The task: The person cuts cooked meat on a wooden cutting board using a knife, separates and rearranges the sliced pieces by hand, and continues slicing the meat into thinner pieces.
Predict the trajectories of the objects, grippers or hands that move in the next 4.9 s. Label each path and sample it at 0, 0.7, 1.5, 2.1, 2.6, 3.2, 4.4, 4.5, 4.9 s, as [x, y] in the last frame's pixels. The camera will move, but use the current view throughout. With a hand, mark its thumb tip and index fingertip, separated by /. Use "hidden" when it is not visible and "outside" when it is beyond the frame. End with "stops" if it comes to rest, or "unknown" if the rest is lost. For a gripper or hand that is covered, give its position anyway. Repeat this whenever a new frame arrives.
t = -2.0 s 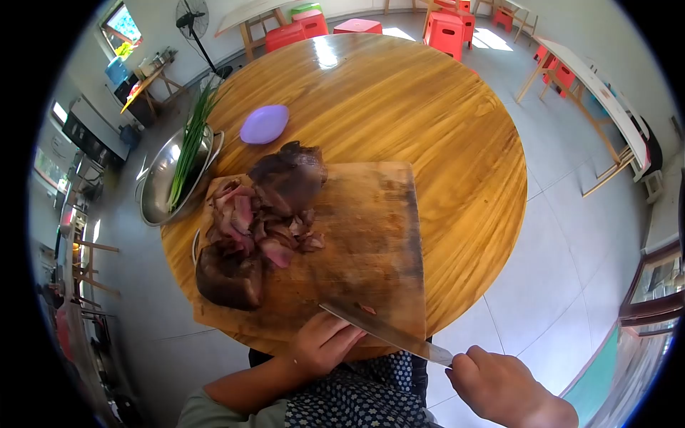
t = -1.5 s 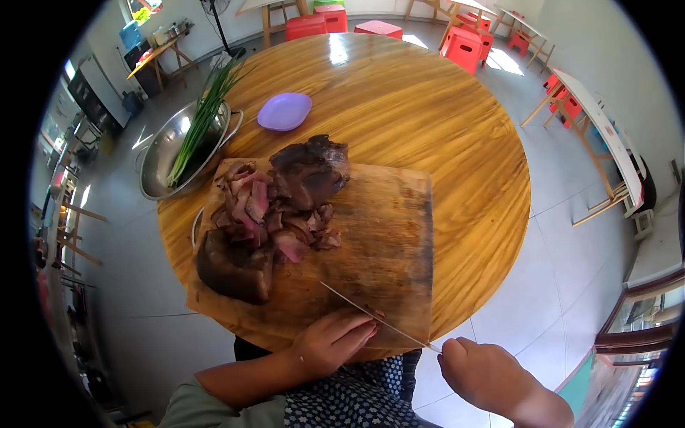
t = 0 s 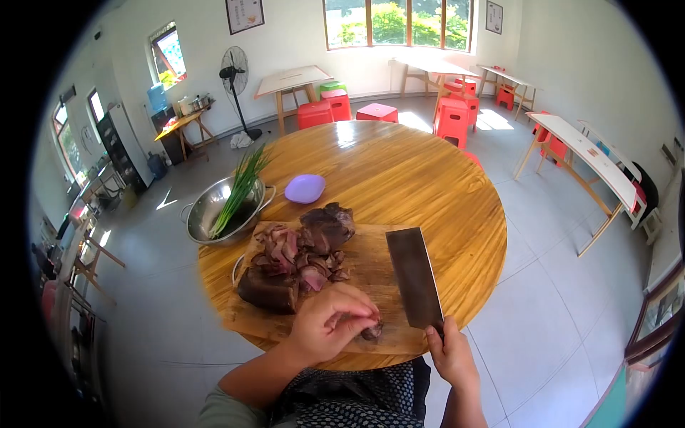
steel cleaver: [416, 282] [414, 282] [441, 285] [426, 287] [425, 287] [421, 285] [305, 322] [297, 327] [289, 318]
small meat end piece: [371, 331] hidden hidden [385, 267] stops
dark-skinned block of cooked meat: [268, 290] [268, 290] [268, 290] [270, 303] [268, 300] [274, 285] [274, 313] [272, 316] [270, 317]
left hand: [370, 321]/[367, 316] [382, 352]/[384, 327] [393, 281]/[390, 259] [271, 325]/[260, 294] [267, 319]/[255, 290] [264, 295]/[247, 264] [284, 333]/[238, 298] stops
right hand: [429, 329]/[439, 331] [427, 333]/[440, 335] [439, 333]/[440, 326] [427, 333]/[428, 332] [429, 334]/[430, 333] [425, 332]/[427, 331] [340, 372]/[347, 365] [330, 375]/[337, 369] [317, 366]/[322, 356]

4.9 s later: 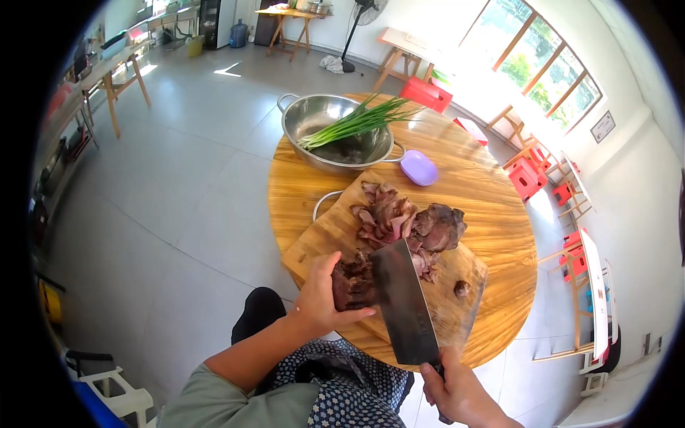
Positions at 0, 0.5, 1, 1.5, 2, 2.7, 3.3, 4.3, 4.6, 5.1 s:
steel cleaver: [407, 307] [401, 291] [380, 257] [393, 270] [395, 279] [377, 270] [428, 293] [487, 322] [486, 322] [470, 325]
dark-skinned block of cooked meat: [355, 284] [356, 280] [351, 275] [361, 286] [358, 281] [351, 275] [350, 268] [445, 307] [437, 317] [436, 315]
left hand: [369, 313]/[335, 253] [367, 310]/[339, 251] [365, 302]/[337, 250] [368, 310]/[347, 260] [369, 306]/[345, 255] [364, 296]/[333, 243] [327, 275]/[340, 236] [442, 334]/[448, 292] [425, 340]/[445, 299] [432, 319]/[425, 300]
right hand: [423, 367]/[426, 358] [419, 353]/[433, 353] [404, 303]/[417, 301] [427, 308]/[436, 310] [418, 319]/[428, 316] [401, 311]/[411, 299] [435, 341]/[434, 339] [477, 360]/[476, 362] [478, 362]/[477, 365] [480, 375]/[486, 370]

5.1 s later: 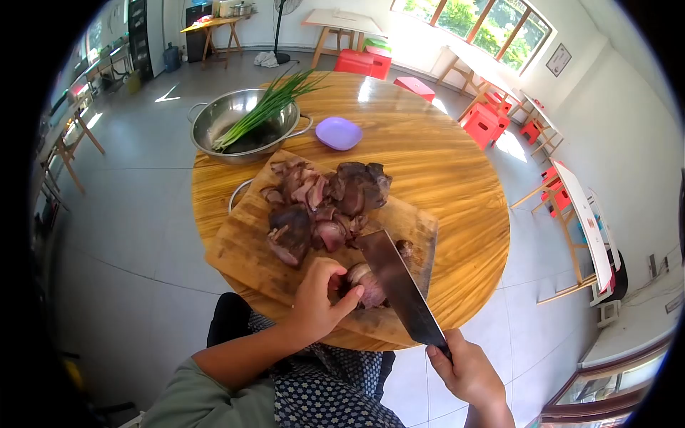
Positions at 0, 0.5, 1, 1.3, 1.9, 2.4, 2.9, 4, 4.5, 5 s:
steel cleaver: [405, 292] [395, 300] [396, 302] [403, 308] [374, 273] [377, 279] [393, 294] [382, 291] [379, 293] [441, 275]
dark-skinned block of cooked meat: [364, 286] [354, 286] [351, 280] [350, 279] [360, 283] [360, 281] [354, 282] [357, 287] [353, 288] [347, 292]
left hand: [359, 291]/[343, 272] [358, 292]/[341, 270] [356, 292]/[340, 268] [358, 298]/[355, 276] [355, 291]/[353, 276] [353, 289]/[352, 276] [357, 290]/[354, 276] [356, 290]/[354, 276] [351, 290]/[346, 277] [354, 312]/[342, 275]
right hand: [430, 351]/[440, 343] [422, 355]/[433, 348] [422, 353]/[431, 349] [428, 356]/[438, 353] [408, 319]/[424, 319] [408, 325]/[421, 325] [427, 341]/[438, 337] [407, 337]/[416, 331] [406, 333]/[415, 330] [435, 327]/[434, 325]

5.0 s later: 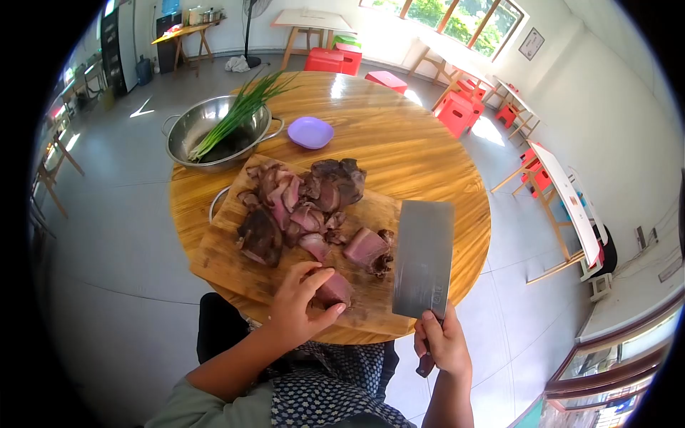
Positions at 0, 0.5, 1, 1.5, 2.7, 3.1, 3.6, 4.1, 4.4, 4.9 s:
steel cleaver: [423, 263] [420, 277] [417, 277] [414, 277] [410, 274] [409, 274] [409, 271] [390, 294] [383, 294] [375, 307]
dark-skinned block of cooked meat: [331, 289] [321, 286] [314, 270] [324, 274] [346, 292] [339, 293] [349, 288] [360, 301] stops
left hand: [340, 308]/[323, 272] [326, 312]/[311, 280] [314, 279]/[308, 250] [334, 289]/[320, 254] [330, 302]/[365, 291] [331, 302]/[350, 279] [350, 303]/[353, 270] [355, 325]/[360, 296] stops
right hand: [422, 316]/[421, 313] [417, 321]/[417, 319] [414, 322]/[415, 321] [414, 323]/[413, 320] [412, 321]/[414, 322] [413, 320]/[415, 318] [412, 321]/[413, 318] [425, 341]/[431, 333] [431, 342]/[435, 334] [431, 352]/[428, 334]

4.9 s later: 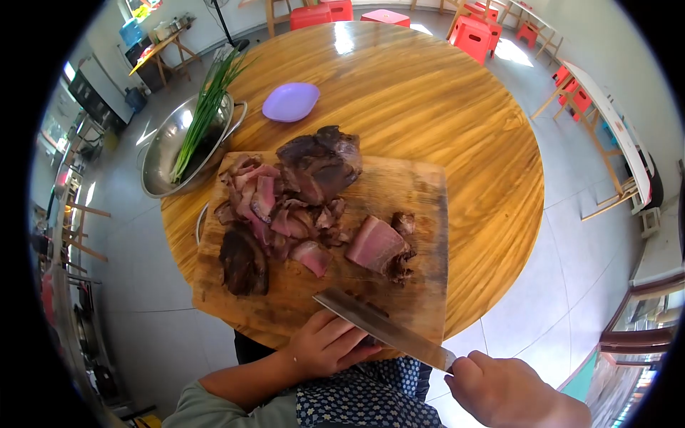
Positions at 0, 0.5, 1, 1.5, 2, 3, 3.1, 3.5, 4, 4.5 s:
steel cleaver: [387, 331] [385, 327] [390, 326] [357, 297] [328, 277] [374, 314] [375, 320] [373, 324] [375, 312] [377, 303]
right hand: [457, 390]/[457, 364] [461, 373]/[459, 352] [451, 369]/[467, 360] [415, 339]/[427, 330] [379, 317]/[393, 309] [439, 367]/[451, 356] [440, 370]/[450, 359] [450, 375]/[449, 353] [436, 355]/[453, 345] [436, 344]/[450, 337]

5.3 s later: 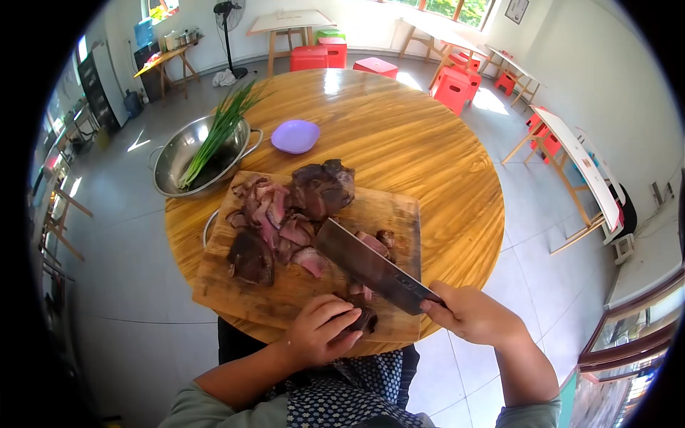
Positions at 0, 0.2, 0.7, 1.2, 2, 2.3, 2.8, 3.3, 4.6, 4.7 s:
steel cleaver: [377, 271] [381, 273] [368, 302] [385, 319] [375, 304] [336, 285] [333, 291] [365, 262] [357, 313] [372, 311]
right hand: [422, 307]/[432, 306] [428, 314]/[440, 310] [427, 339]/[435, 330] [441, 350]/[453, 345] [421, 332]/[434, 329] [384, 310]/[394, 307] [379, 318]/[387, 314] [407, 298]/[412, 292] [412, 347]/[421, 341] [424, 343]/[436, 338]

